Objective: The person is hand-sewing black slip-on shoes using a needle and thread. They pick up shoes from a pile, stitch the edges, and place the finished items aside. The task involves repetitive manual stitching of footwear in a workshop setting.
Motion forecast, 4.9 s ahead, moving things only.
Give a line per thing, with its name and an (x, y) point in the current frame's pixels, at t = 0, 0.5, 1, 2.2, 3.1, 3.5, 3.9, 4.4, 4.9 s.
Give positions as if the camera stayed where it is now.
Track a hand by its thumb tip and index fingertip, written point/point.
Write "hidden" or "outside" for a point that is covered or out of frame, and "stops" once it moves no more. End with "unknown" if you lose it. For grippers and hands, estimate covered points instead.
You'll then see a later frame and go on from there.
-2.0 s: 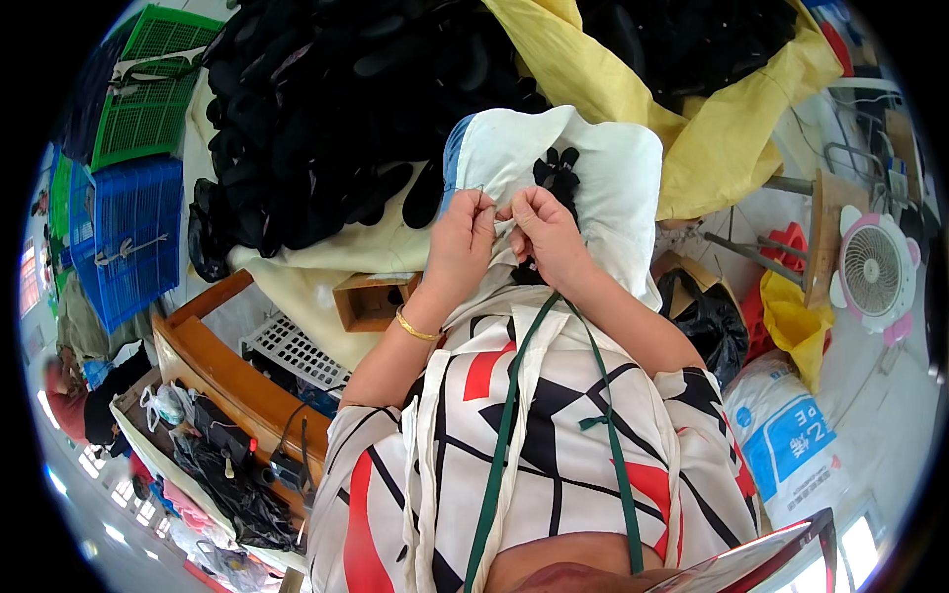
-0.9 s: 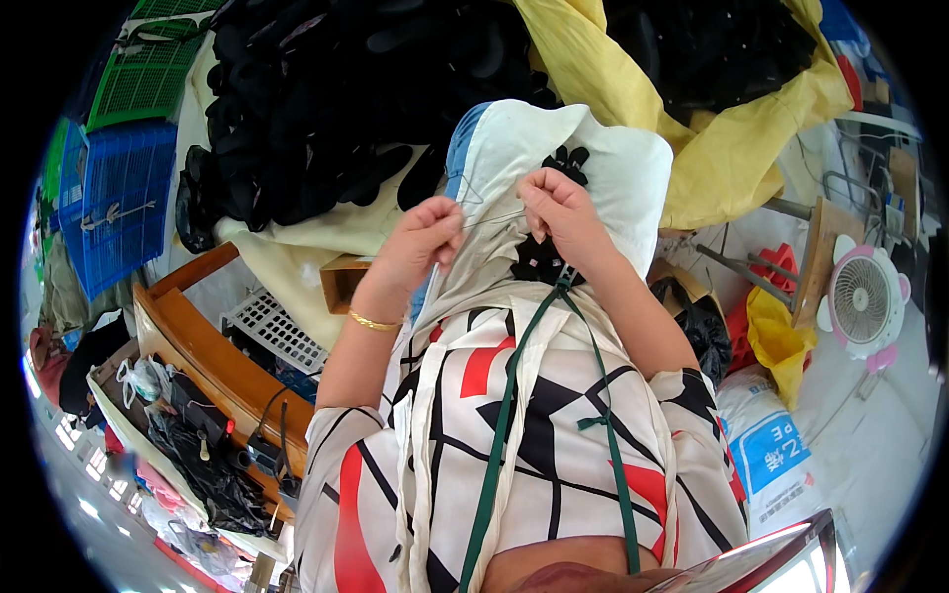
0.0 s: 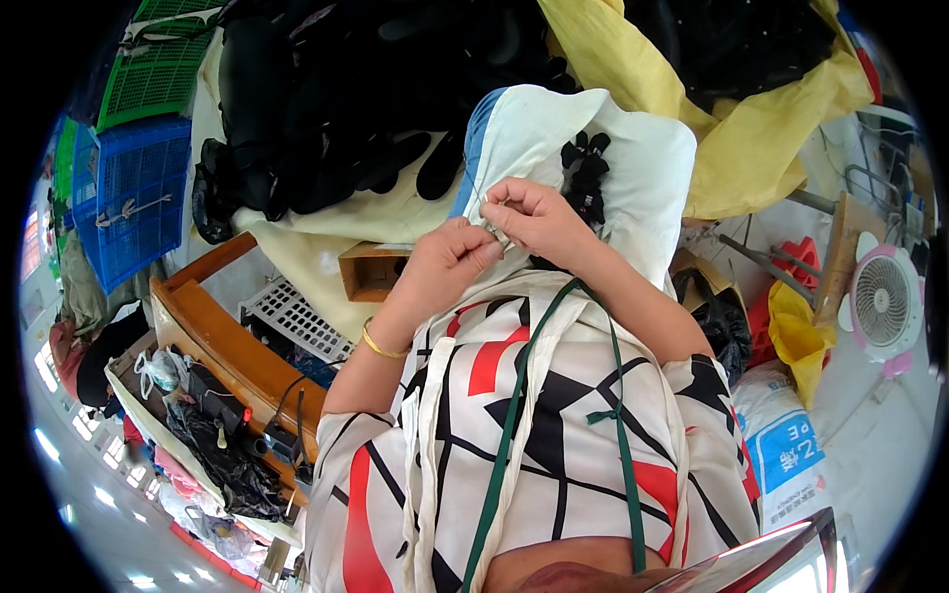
needle with black thread: (488, 225) (487, 208) (486, 212) (497, 196) (504, 200) (500, 200) (472, 237) (500, 214) (441, 207)
left hand: (496, 247)/(493, 251) (484, 225)/(483, 205) (461, 185)/(470, 187) (474, 185)/(482, 191) (493, 191)/(497, 200) (488, 192)/(489, 188) (426, 163)/(438, 163) (432, 169)/(444, 174) (423, 211)/(435, 208)
right hand: (488, 211)/(486, 215) (499, 215)/(503, 211) (505, 223)/(509, 225) (510, 204)/(507, 209) (516, 193)/(513, 206) (508, 212)/(513, 215) (513, 311)/(517, 307) (706, 213)/(708, 210) (452, 193)/(458, 201)

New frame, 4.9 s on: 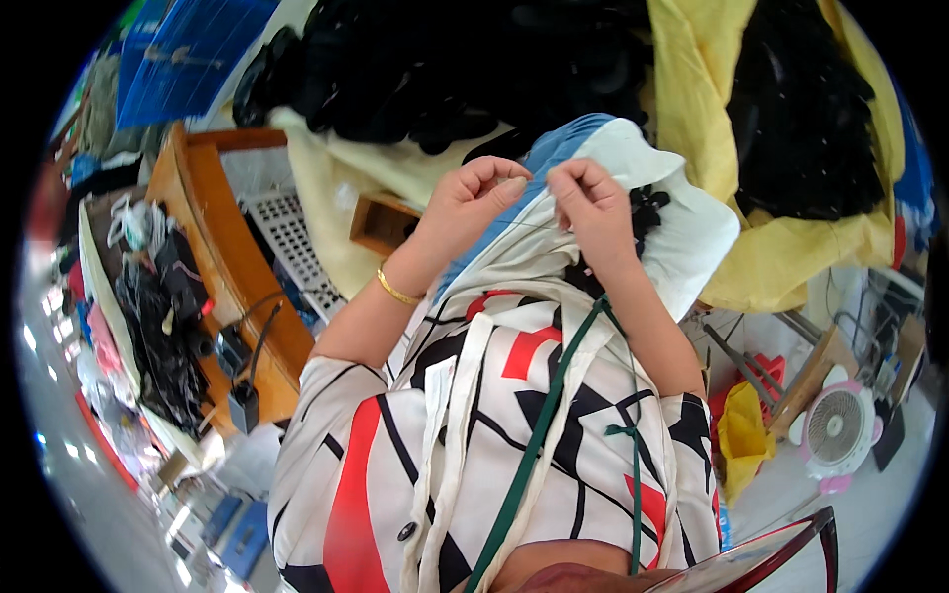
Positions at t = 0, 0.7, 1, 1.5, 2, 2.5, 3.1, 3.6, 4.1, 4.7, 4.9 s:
needle with black thread: (537, 182) (385, 231) (553, 120) (610, 98) (648, 122) (699, 187) (715, 246) (719, 273) (708, 279) (686, 263) (679, 248)
left hand: (521, 177)/(529, 180) (244, 194)/(245, 195) (386, 152)/(388, 160) (417, 198)/(414, 207) (366, 140)/(367, 146) (469, 95)/(468, 100) (560, 130)/(554, 138) (581, 160)/(574, 170) (554, 166)/(550, 175) stops
right hand: (552, 175)/(552, 185) (472, 172)/(475, 169) (749, 79)/(783, 61) unknown

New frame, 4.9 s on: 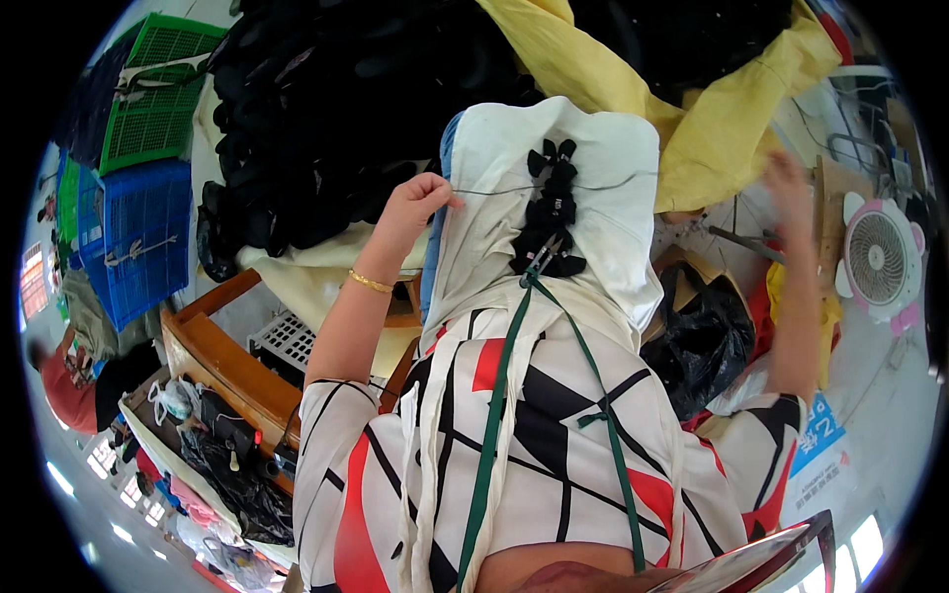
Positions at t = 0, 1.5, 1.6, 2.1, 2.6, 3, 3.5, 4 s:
needle with black thread: (601, 185) (460, 190) (459, 190) (470, 190) (493, 219) (529, 192) (524, 197) (490, 185)
small scissors on green strap: (543, 256) (450, 226) (450, 225) (488, 244) (497, 248) stops
left hand: (449, 189)/(449, 197) (423, 201)/(428, 201) (423, 201)/(429, 202) (440, 205)/(445, 210) (475, 218)/(474, 222) (432, 508)/(544, 492) (508, 212)/(504, 194) (484, 168)/(489, 179)
right hand: (765, 167)/(766, 155) (450, 233)/(487, 244) (449, 233)/(486, 243) (485, 245)/(504, 236) (507, 219)/(507, 215) (542, 192)/(542, 198) (541, 198)/(540, 204) (493, 196)/(498, 198)

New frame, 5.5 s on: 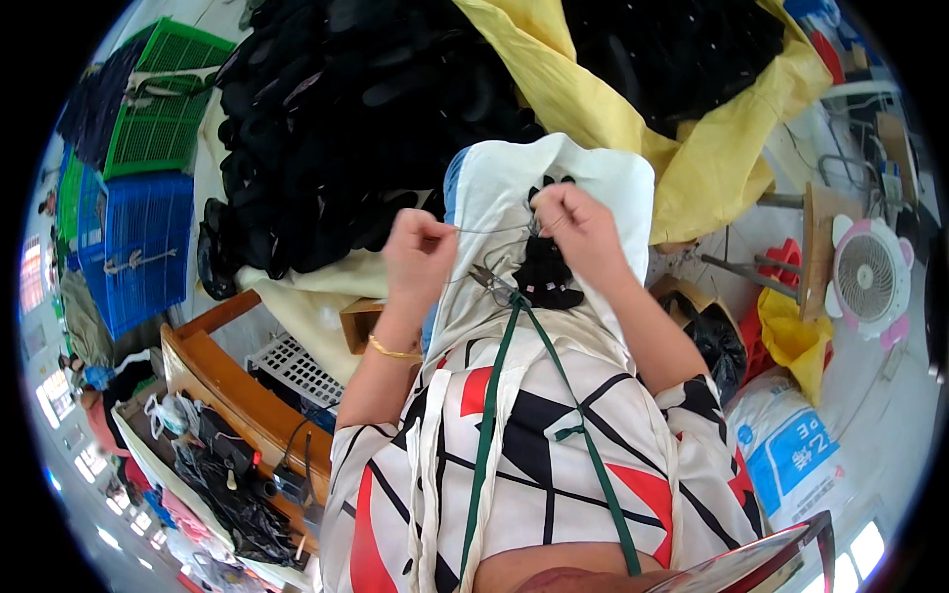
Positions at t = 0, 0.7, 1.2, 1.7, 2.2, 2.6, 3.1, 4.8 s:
needle with black thread: (497, 230) (614, 240) (626, 210) (637, 179) (606, 166) (591, 166) (577, 164) (590, 312)
small black bow: hidden hidden hidden (545, 190) (552, 187) (543, 243) (532, 247) (484, 250)
left hand: (447, 230)/(433, 231) (324, 205)/(319, 207) (382, 203)/(378, 204) (370, 190)/(364, 189) (540, 202)/(541, 197) (540, 248)/(538, 253) (528, 256)/(535, 254) (481, 259)/(480, 253)
right hand: (551, 199)/(546, 202) (817, 237)/(815, 241) (819, 181)/(827, 179) (852, 183)/(860, 182) (755, 182)/(747, 177) (603, 235)/(601, 213) (550, 249)/(550, 257) unknown

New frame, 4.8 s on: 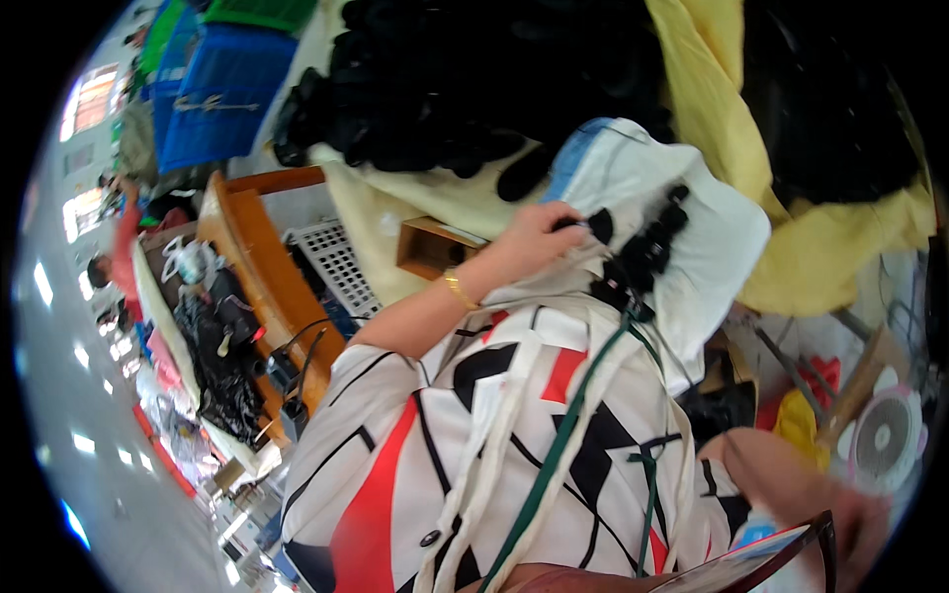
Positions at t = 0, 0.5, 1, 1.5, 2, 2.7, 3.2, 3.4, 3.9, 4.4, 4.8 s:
needle with black thread: (660, 338) (636, 190) (644, 168) (653, 195) (651, 196) (647, 196) (645, 196) (646, 195) (660, 209) (733, 269) (710, 282)
small black bow: (586, 225) (584, 263) (566, 264) (588, 285) (588, 286) (591, 295) (593, 285) (588, 275) (582, 223) (548, 187) (516, 176)
left hand: (582, 234)/(582, 227) (579, 266)/(591, 250) (555, 267)/(571, 252) (572, 275)/(600, 270) (578, 279)/(602, 272) (591, 301)/(604, 284) (589, 290)/(599, 277) (590, 284)/(599, 270) (570, 228)/(589, 215) (524, 193)/(552, 178) (498, 180)/(519, 162)

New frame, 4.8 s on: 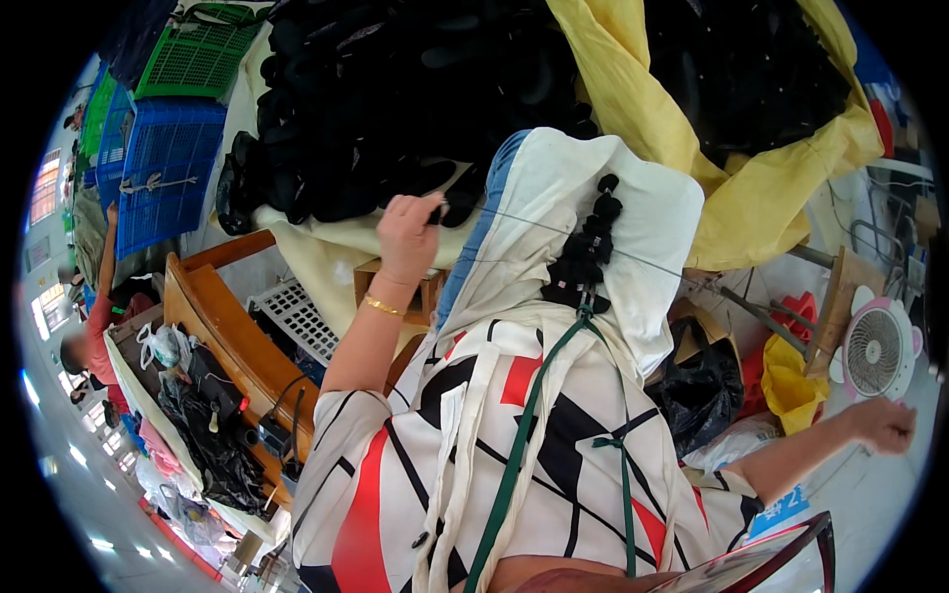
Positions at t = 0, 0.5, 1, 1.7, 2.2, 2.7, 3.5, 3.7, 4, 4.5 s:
needle with black thread: (645, 262) (628, 243) (593, 228) (642, 216) (621, 213) (634, 219) (653, 229) stops
small black bow: (445, 211) (459, 198) (571, 231) (589, 234) (539, 204) (586, 158) hidden hidden hidden hidden
black slip-on shoe: (466, 190) (466, 190) (466, 190) (471, 198) (452, 154) (512, 217) (518, 222) stops
left hand: (430, 218)/(444, 197) (462, 204)/(463, 194) (561, 243)/(568, 240) (477, 217)/(473, 215) (437, 144)/(446, 143) (535, 213)/(545, 220) (527, 215)/(525, 221) stops
right hand: (911, 412)/(904, 403) (870, 366)/(876, 363) (587, 238)/(587, 237) (601, 229)/(601, 230) (556, 214)/(556, 203) (607, 179)/(603, 171) (557, 237)/(555, 235) (555, 234)/(555, 231) stops

